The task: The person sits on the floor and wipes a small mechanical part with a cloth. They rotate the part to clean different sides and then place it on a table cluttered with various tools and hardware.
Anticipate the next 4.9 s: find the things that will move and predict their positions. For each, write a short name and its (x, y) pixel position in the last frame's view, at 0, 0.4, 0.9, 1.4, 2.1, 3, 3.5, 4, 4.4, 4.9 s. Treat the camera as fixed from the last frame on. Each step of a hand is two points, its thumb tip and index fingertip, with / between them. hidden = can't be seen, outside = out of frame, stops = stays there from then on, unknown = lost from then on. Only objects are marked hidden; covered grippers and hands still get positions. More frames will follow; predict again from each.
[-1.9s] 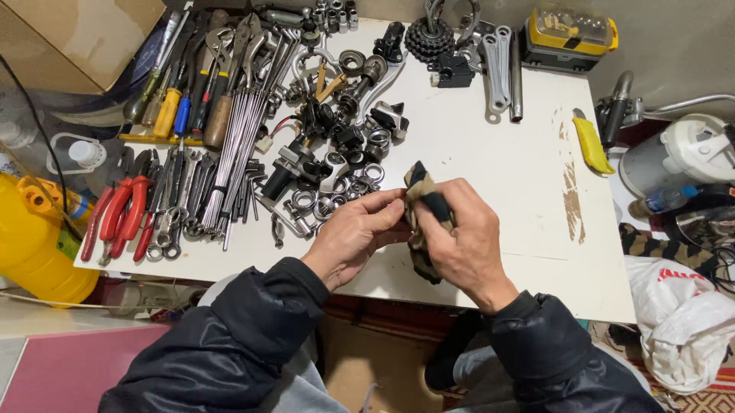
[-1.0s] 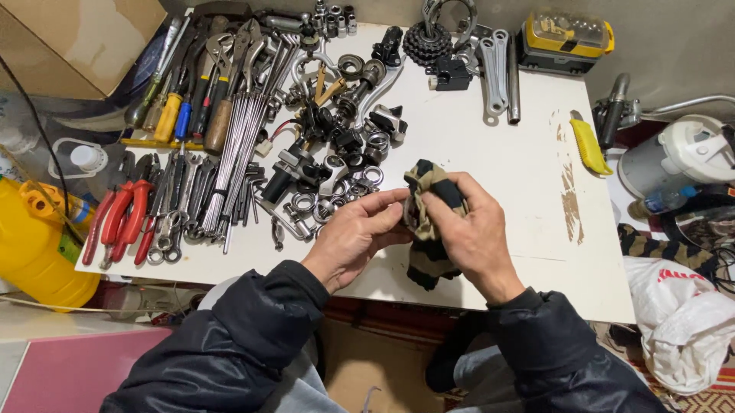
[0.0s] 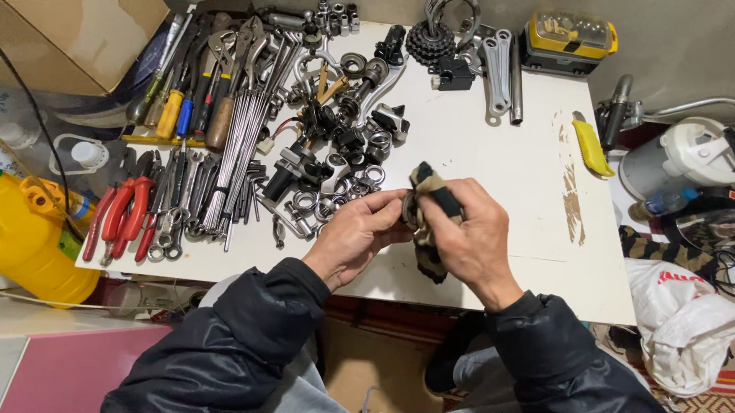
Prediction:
black and tan striped cloth: (431, 218) (418, 199) (442, 210) (449, 205) (434, 215) (440, 225) (431, 221) (438, 227) (418, 211) (419, 211)
right hand: (419, 201)/(422, 193) (411, 208)/(409, 199) (424, 195)/(427, 183) (449, 183)/(451, 174) (432, 195)/(436, 173) (445, 188)/(444, 177) (426, 196)/(426, 190) (425, 199)/(426, 191) (409, 211)/(409, 206) (412, 213)/(407, 207)

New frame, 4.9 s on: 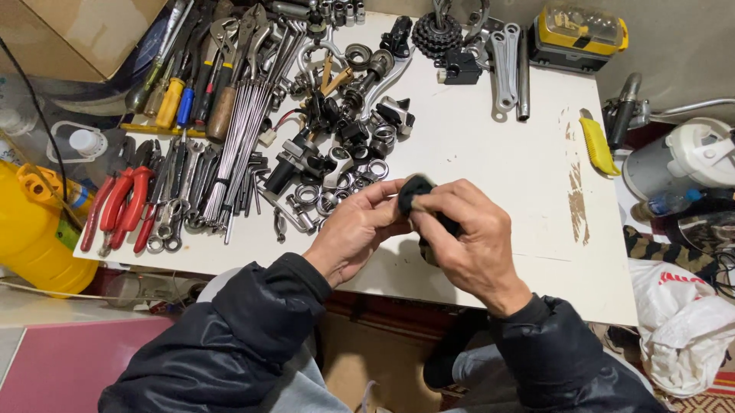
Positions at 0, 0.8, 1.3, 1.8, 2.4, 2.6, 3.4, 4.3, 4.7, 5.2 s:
black and tan striped cloth: (423, 208) (431, 211) (444, 239) (443, 235) (442, 226) (432, 221) (442, 222) (435, 230) (435, 223) (434, 217)
right hand: (416, 209)/(411, 203) (422, 205)/(420, 194) (432, 199)/(430, 194) (435, 202)/(433, 195) (441, 194)/(438, 182) (422, 205)/(418, 198) (443, 191)/(438, 181) (431, 200)/(429, 195) (432, 202)/(428, 194) (427, 200)/(422, 198)

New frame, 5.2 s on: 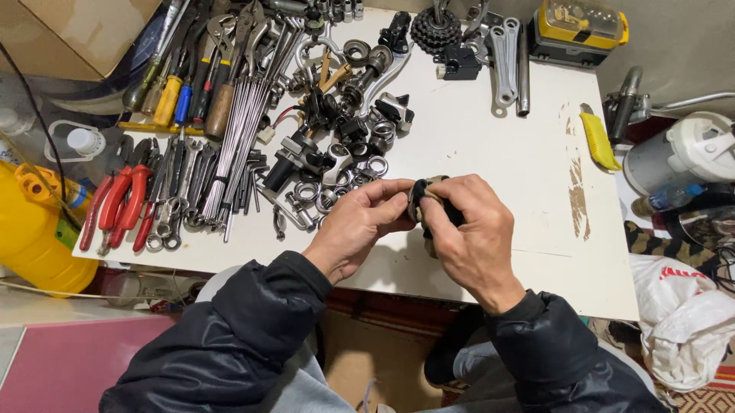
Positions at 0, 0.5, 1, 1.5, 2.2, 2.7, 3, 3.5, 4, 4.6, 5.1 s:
black and tan striped cloth: (434, 212) (440, 215) (433, 223) (437, 223) (440, 232) (442, 228) (447, 230) (436, 208) (437, 206) (425, 209) (437, 249)
right hand: (428, 195)/(422, 193) (434, 195)/(430, 192) (434, 196)/(430, 191) (436, 198)/(432, 196) (437, 193)/(434, 187) (434, 197)/(438, 187) (441, 197)/(441, 191) (431, 195)/(423, 189) (427, 196)/(422, 193) (412, 213)/(419, 194) (439, 208)/(433, 203)

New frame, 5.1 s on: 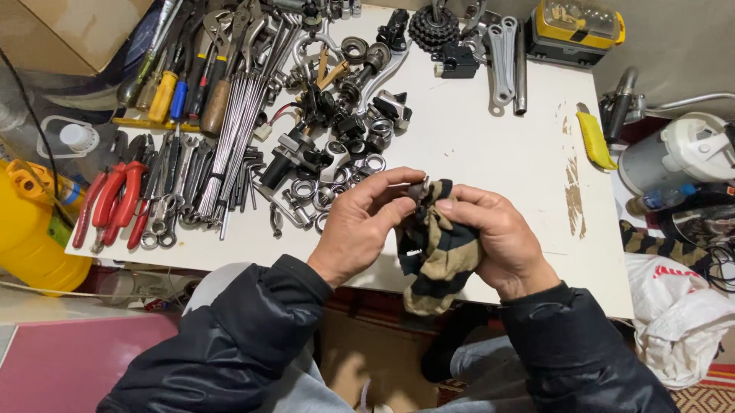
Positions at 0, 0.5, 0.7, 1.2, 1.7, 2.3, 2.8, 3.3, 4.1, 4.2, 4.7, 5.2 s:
small round metal bearing cup: (416, 197) (404, 196) (409, 194) (405, 188) (402, 181) (415, 194) (403, 212) (409, 216) (410, 219) (414, 217) (416, 219) (422, 214)
black and tan striped cloth: (436, 247) (426, 214) (429, 235) (442, 236) (445, 223) (431, 227) (428, 237) (428, 241) (425, 247) (431, 243) (432, 246) (436, 237)
left hand: (413, 201)/(419, 173) (402, 186)/(410, 171) (406, 195)/(411, 172) (395, 183)/(404, 160) (392, 173)/(400, 173) (417, 211)/(412, 189) (414, 224)/(413, 205) (412, 228)/(413, 212) (418, 226)/(417, 211) (421, 224)/(421, 208) (422, 228)/(421, 210) (427, 222)/(431, 200)
right hand: (440, 206)/(433, 201) (418, 214)/(415, 201) (418, 217)/(414, 212) (461, 192)/(446, 184) (464, 179)/(455, 174) (448, 191)/(441, 182) (424, 214)/(427, 203) (423, 219)/(426, 211) (432, 214)/(438, 212) (440, 211)/(447, 212) (433, 217)/(442, 218) (439, 207)/(445, 210)

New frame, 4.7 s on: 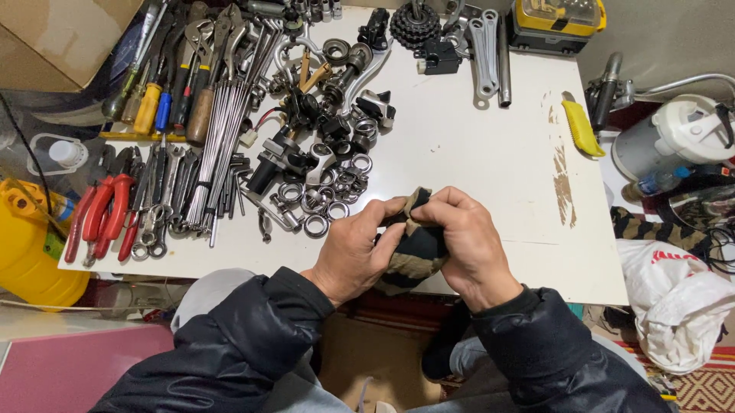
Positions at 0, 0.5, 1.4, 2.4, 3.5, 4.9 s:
small round metal bearing cup: (397, 216) (402, 210) (399, 211) (399, 200) (397, 209) (402, 206)
black and tan striped cloth: (416, 241) (418, 232) (414, 237) (430, 215) (414, 229) (414, 243)
right hand: (414, 213)/(424, 213) (419, 203)/(425, 205) (418, 204)/(424, 205) (442, 181)/(460, 174) (413, 199)/(424, 205) (429, 191)/(433, 203)

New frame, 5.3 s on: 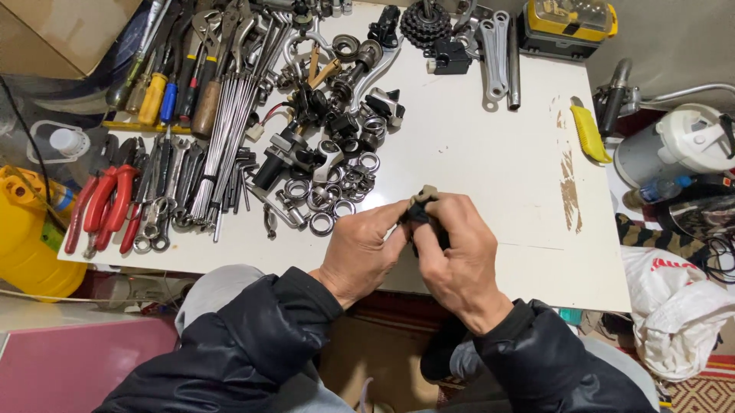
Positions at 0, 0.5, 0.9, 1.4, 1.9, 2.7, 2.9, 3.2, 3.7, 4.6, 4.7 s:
black and tan striped cloth: (425, 218) (423, 229) (431, 233) (430, 234) (430, 235) (434, 233) (435, 229) (433, 231) (431, 236) (419, 228) (417, 226)
left hand: (411, 221)/(420, 204) (414, 219)/(422, 199) (417, 222)/(421, 200) (413, 228)/(423, 202) (414, 229)/(420, 204) (419, 227)/(423, 200) (422, 226)/(426, 198) (416, 220)/(416, 191) (418, 226)/(421, 196) (401, 229)/(418, 203) (398, 232)/(414, 208)
right hand: (423, 217)/(418, 217) (428, 213)/(433, 215) (434, 204)/(441, 197) (429, 210)/(435, 213) (434, 218)/(438, 217) (440, 203)/(452, 206) (435, 207)/(446, 204) (442, 195)/(448, 192) (440, 202)/(449, 208) (420, 223)/(413, 221) (412, 230)/(407, 227)

